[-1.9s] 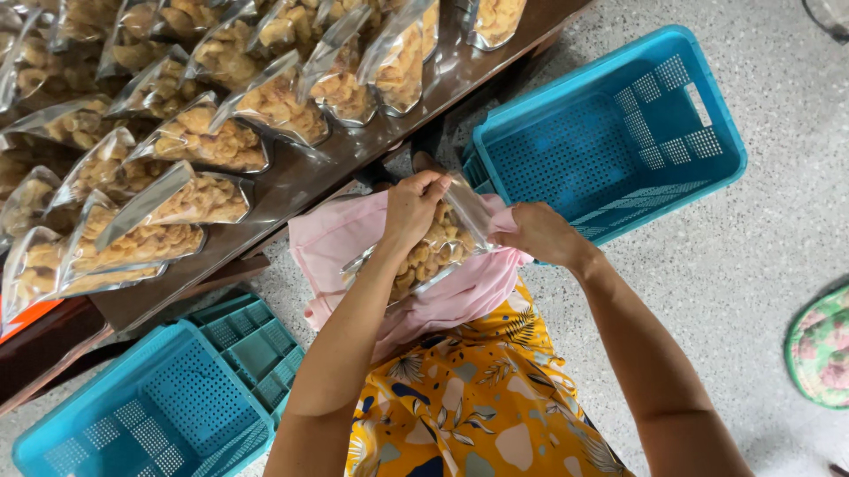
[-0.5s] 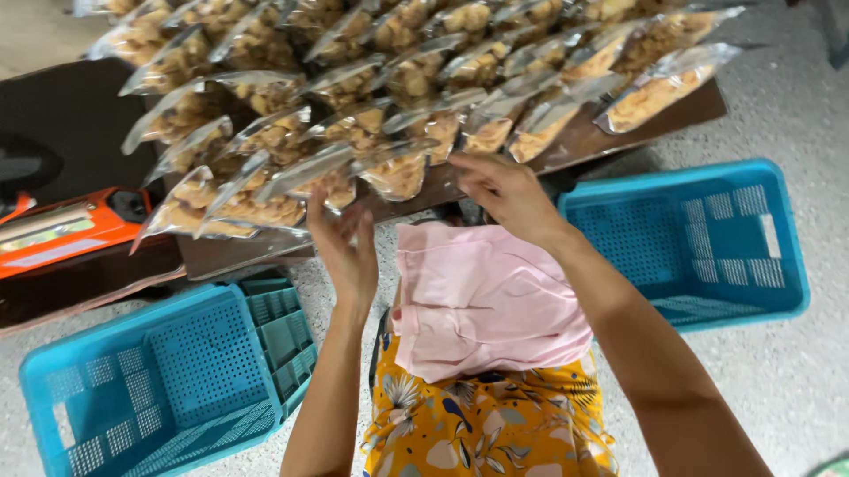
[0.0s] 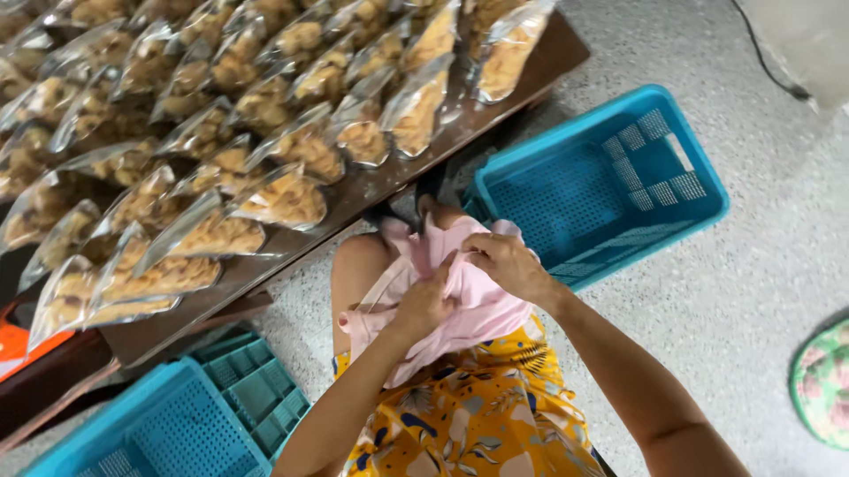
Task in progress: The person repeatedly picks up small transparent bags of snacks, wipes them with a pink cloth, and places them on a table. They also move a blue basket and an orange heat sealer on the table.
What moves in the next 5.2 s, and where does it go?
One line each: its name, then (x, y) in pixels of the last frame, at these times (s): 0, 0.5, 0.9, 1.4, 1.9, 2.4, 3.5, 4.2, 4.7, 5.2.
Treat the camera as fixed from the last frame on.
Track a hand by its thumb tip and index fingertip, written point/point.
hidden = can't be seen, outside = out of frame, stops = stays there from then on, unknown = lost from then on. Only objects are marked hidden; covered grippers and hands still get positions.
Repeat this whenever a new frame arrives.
pink cloth: (444, 294) (599, 156) outside (555, 19) (557, 90) stops
blue plastic basket: (600, 189) (600, 189) (600, 189) (600, 189) (600, 189) (600, 189) (604, 187) (541, 209) stops
left hand: (456, 298)/(448, 247) (586, 122)/(587, 92) (605, 60)/(607, 13) (536, 98)/(539, 87) (542, 165)/(543, 146) (517, 209)/(504, 200) (522, 233)/(507, 227) (484, 262)/(463, 255) (476, 257)/(461, 251) (473, 246)/(456, 240)
right hand: (472, 259)/(471, 248) (596, 195)/(661, 144) (623, 5)/outside (578, 29)/(597, 10) (570, 136)/(568, 122) (552, 222)/(549, 213) (606, 241)/(615, 232) (594, 248)/(590, 248) (594, 255)/(586, 258) (583, 252)/(577, 255)

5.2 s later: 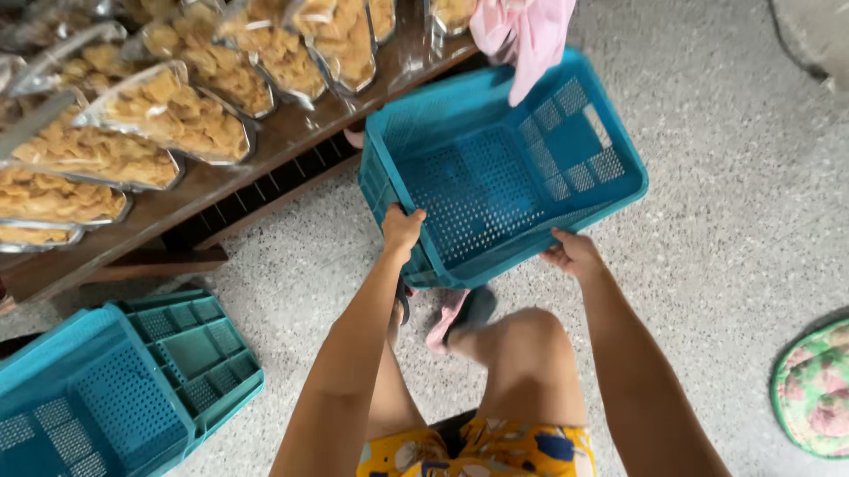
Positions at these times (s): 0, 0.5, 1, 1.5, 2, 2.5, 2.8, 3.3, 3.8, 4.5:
blue plastic basket: (501, 172) (489, 175) (408, 238) (277, 307) (210, 334) (166, 390) (128, 419) outside outside outside
left hand: (422, 213)/(406, 207) (403, 222)/(393, 220) (311, 300)/(308, 295) (180, 391)/(174, 387) (133, 407)/(116, 406) (80, 468)/(58, 465) outside outside (158, 429)/(141, 423) (146, 436)/(120, 430)
right hand: (551, 226)/(544, 229) (549, 225)/(543, 226) (532, 209)/(561, 176) (400, 247)/(407, 234) (341, 262)/(350, 245) (319, 315)/(320, 299) (295, 334)/(301, 325) (203, 411)/(211, 404) (145, 436)/(139, 429) (66, 394)/(41, 402)

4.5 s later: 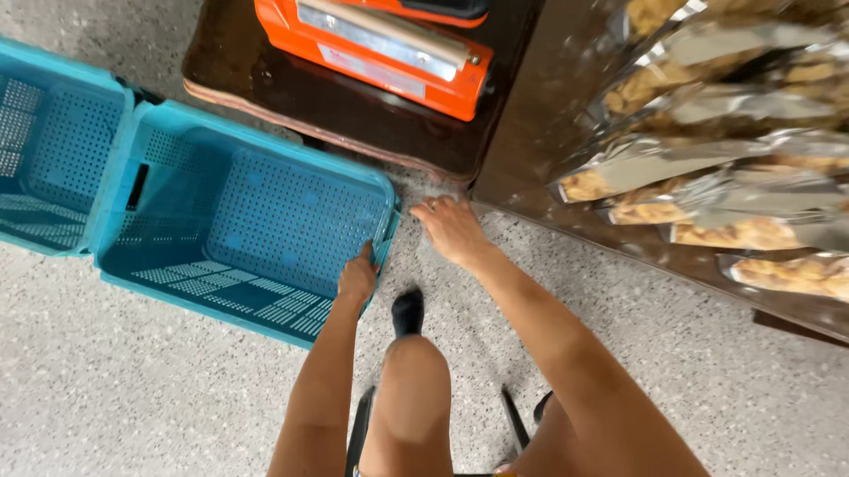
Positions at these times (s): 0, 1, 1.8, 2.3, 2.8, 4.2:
blue plastic basket: (249, 223) (301, 302) stops
orange heat sealer: (375, 46) (375, 46) (375, 46) (375, 46) (375, 46) (440, 137)
clear bag of snacks: (643, 166) (643, 166) (607, 190) (617, 209) (671, 223) (671, 223)
left hand: (376, 268)/(367, 241) (490, 187)/(479, 155) (588, 248)/(583, 192) (611, 255)/(595, 189) (444, 203)/(416, 173) (377, 149)/(350, 120)
right hand: (429, 228)/(413, 212) (619, 246)/(643, 214) (613, 293)/(623, 279) (602, 273)/(627, 246) (628, 282)/(692, 256) (527, 177)/(544, 125)

